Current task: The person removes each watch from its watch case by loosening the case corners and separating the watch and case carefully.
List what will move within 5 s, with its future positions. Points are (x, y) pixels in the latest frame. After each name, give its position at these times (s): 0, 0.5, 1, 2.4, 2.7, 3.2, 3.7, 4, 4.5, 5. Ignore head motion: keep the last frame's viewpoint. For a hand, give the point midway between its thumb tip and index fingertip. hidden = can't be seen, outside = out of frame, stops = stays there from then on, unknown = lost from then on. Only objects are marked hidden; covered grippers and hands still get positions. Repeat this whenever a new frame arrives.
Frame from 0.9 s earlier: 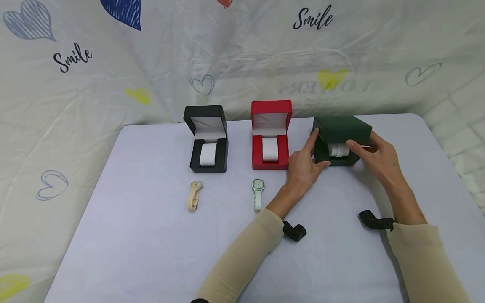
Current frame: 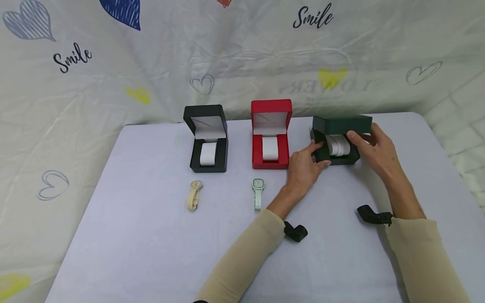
green watch box: (339, 139) (339, 138) (339, 134) (338, 129) stops
white wristwatch: (339, 146) (339, 146) (339, 146) (339, 146) (339, 146) (339, 146) (339, 146) (339, 146) (330, 137) (330, 137)
right hand: (361, 127) (363, 123) (362, 113) (356, 110) (356, 111) (361, 119) (355, 129) (349, 135) stops

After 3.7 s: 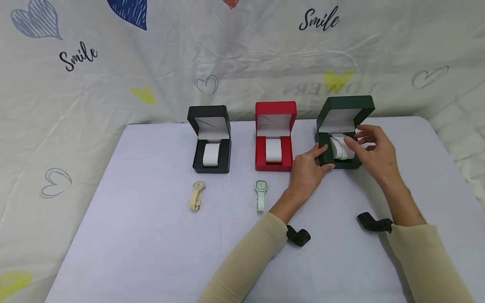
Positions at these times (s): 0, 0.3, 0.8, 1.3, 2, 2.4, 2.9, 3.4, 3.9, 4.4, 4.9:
white wristwatch: (341, 141) (341, 141) (341, 140) (341, 141) (341, 141) (343, 139) (345, 138) (349, 135) (352, 134) (355, 137) (354, 141)
right hand: (360, 132) (354, 138) (351, 141) (352, 141) (346, 144) (350, 144) (350, 143) (354, 138) (358, 139) (359, 141) (358, 146)

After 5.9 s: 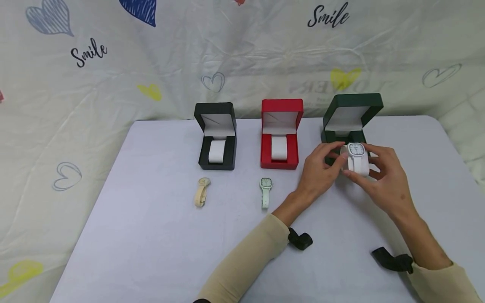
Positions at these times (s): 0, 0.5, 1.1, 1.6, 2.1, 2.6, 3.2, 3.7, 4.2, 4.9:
left hand: (352, 150) (357, 153) (355, 152) (358, 154) stops
right hand: (360, 161) (363, 163) (365, 168) stops

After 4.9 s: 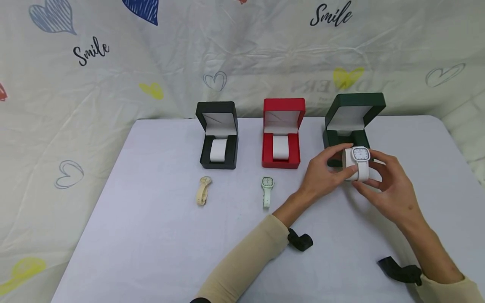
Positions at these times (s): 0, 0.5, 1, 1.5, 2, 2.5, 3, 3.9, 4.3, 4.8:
white wristwatch: (361, 157) (360, 159) (360, 160) (363, 163) (368, 169) (368, 167) (368, 168) (368, 168) (369, 167) (377, 167)

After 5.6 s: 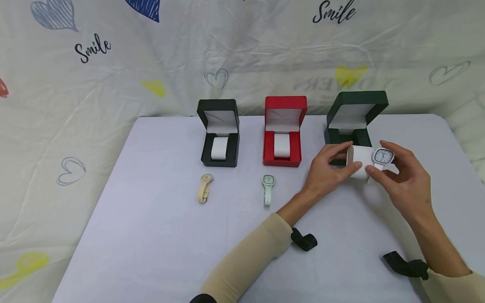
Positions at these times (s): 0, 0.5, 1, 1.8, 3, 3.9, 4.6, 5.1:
white wristwatch: (383, 157) (385, 153) (386, 148) (381, 145) (373, 136) (369, 137) stops
white watch cushion: (361, 162) (363, 155) (364, 150) (361, 146) (355, 140) (352, 140) stops
left hand: (363, 154) (365, 154) (367, 152) (363, 148) (360, 141) (357, 141) stops
right hand: (384, 158) (386, 152) (387, 147) (382, 143) (375, 132) (370, 133) stops

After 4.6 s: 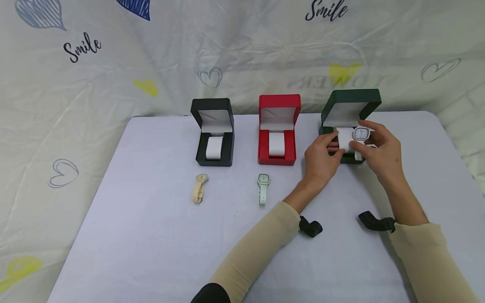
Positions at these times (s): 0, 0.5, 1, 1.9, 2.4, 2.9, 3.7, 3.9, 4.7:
white wristwatch: (361, 136) (361, 135) (361, 136) (362, 136) (362, 136) (364, 137) (368, 139) (369, 140) (371, 144)
left hand: (350, 140) (350, 140) (349, 140) (350, 141) (348, 141) (348, 142) (349, 144) (352, 144) (371, 160)
right hand: (362, 131) (362, 131) (362, 132) (362, 133) (363, 133) (366, 133) (375, 133) (376, 134) (378, 140)

